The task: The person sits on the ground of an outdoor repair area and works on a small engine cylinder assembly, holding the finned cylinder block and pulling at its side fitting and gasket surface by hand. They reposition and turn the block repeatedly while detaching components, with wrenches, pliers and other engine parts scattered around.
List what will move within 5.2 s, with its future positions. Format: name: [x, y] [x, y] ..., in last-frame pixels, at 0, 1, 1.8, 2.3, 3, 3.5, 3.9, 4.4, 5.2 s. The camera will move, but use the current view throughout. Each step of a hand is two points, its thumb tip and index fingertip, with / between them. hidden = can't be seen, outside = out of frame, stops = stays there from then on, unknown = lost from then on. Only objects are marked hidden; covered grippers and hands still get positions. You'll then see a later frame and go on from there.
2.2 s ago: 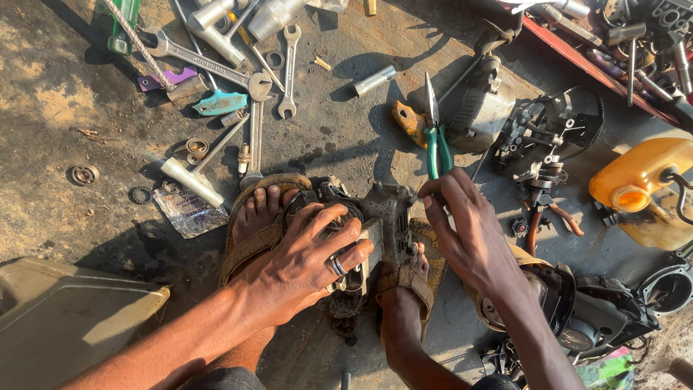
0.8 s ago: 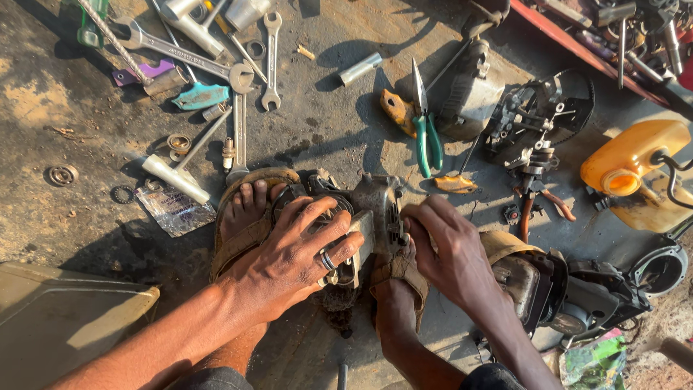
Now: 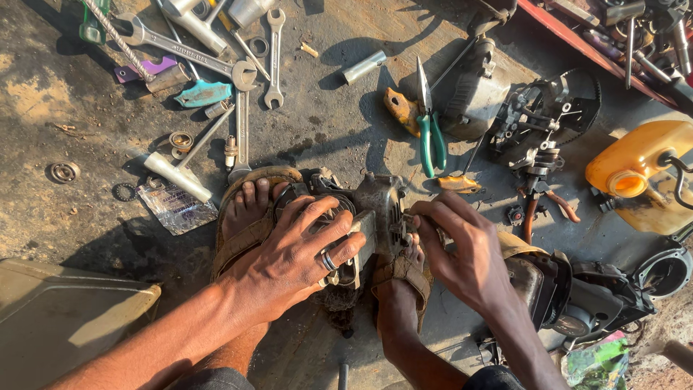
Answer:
right hand: [415, 219]/[412, 209] [414, 242]/[411, 232] [410, 243]/[408, 231] [412, 244]/[408, 233] [416, 239]/[411, 229] [414, 251]/[413, 241] [411, 252]/[406, 240] [412, 236]/[411, 226] [446, 225]/[441, 220]

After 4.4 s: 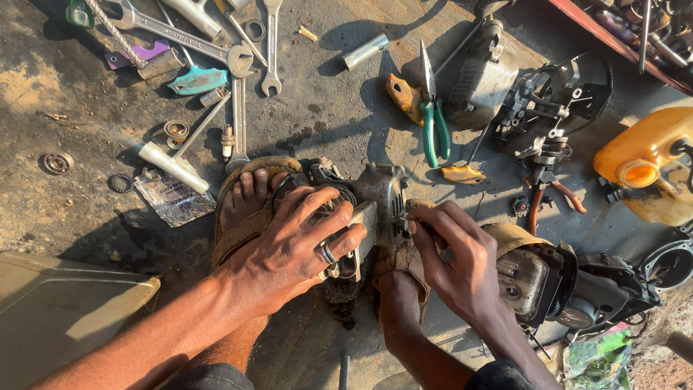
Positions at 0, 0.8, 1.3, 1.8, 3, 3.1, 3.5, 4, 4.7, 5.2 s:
finned engine cylinder block: [348, 219] [348, 219] [346, 219] [345, 219] [346, 219] [345, 218] [343, 199] [342, 222] [339, 247] [340, 260]
thin metal pin: hidden hidden hidden hidden hidden hidden hidden hidden [413, 247] [410, 267]
left hand: [317, 273]/[361, 231] [317, 271]/[364, 233] [315, 269]/[359, 234] [313, 267]/[360, 232] [316, 272]/[358, 232] [319, 271]/[360, 236] [333, 256]/[376, 245] [336, 297]/[362, 280] [326, 335]/[335, 306] [317, 338]/[335, 314]
right hand: [415, 228]/[413, 218] [449, 216]/[445, 211] [421, 251]/[420, 243] [425, 245]/[426, 231] [433, 241]/[429, 229] [441, 232]/[439, 217] [440, 224]/[438, 205] [441, 233]/[442, 216] [426, 255]/[422, 239] [423, 276]/[420, 263]

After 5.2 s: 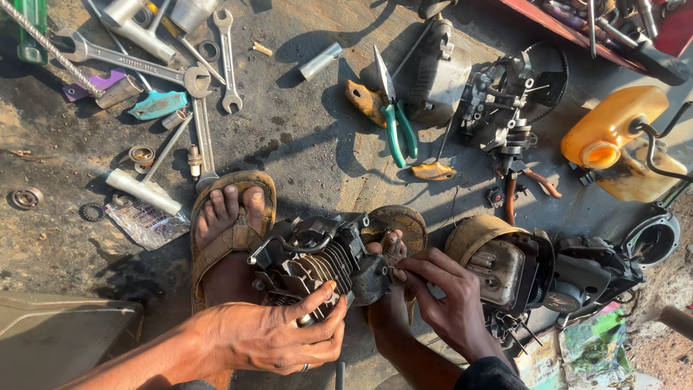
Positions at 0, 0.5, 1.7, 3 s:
finned engine cylinder block: [322, 268] [327, 245] [333, 233] [331, 226]
left hand: [304, 347]/[319, 322] [325, 323]/[337, 306] [337, 293]/[359, 293] [311, 264]/[371, 270]
right hand: [405, 276]/[401, 263] [408, 258]/[409, 247] [412, 242]/[411, 231] [405, 232]/[392, 209]

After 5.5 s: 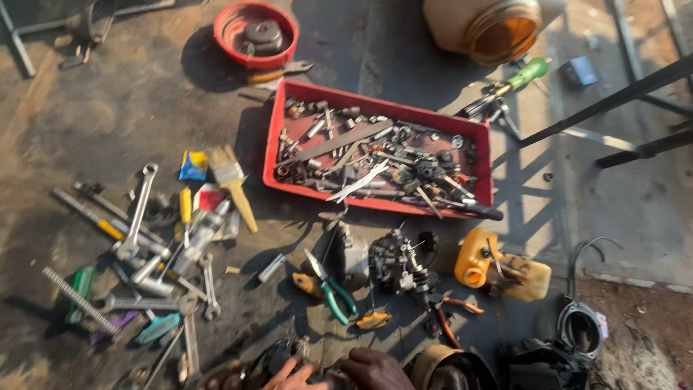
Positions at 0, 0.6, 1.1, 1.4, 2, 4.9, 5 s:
finned engine cylinder block: [295, 368] outside outside outside outside hidden hidden
left hand: outside outside outside outside outside/[336, 388] unknown
right hand: [353, 369]/[340, 355] [369, 384]/[350, 362] [371, 384]/[351, 364] [369, 371]/[354, 352] [369, 371]/[355, 356] unknown

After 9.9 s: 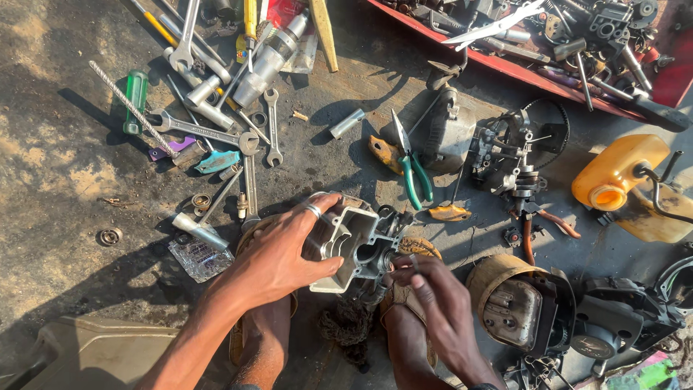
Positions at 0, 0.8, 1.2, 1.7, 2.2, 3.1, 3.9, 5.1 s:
finned engine cylinder block: [355, 247] [353, 253] [357, 229] [345, 230] [343, 230] [344, 224] stops
thin metal pin: [413, 263] [419, 266] [405, 280] [402, 279] [357, 259] hidden hidden hidden
left hand: [339, 267]/[333, 191] [309, 300]/[333, 232] [302, 277]/[329, 231] [290, 277]/[311, 233] [323, 296]/[311, 234] [340, 279]/[325, 236] stops
right hand: [413, 276]/[399, 269] [416, 281]/[403, 285] [401, 291]/[390, 279] [404, 292]/[395, 275] [380, 271]/[370, 251] [356, 261]/[325, 241] [338, 261]/[322, 246] [341, 257]/[328, 241]

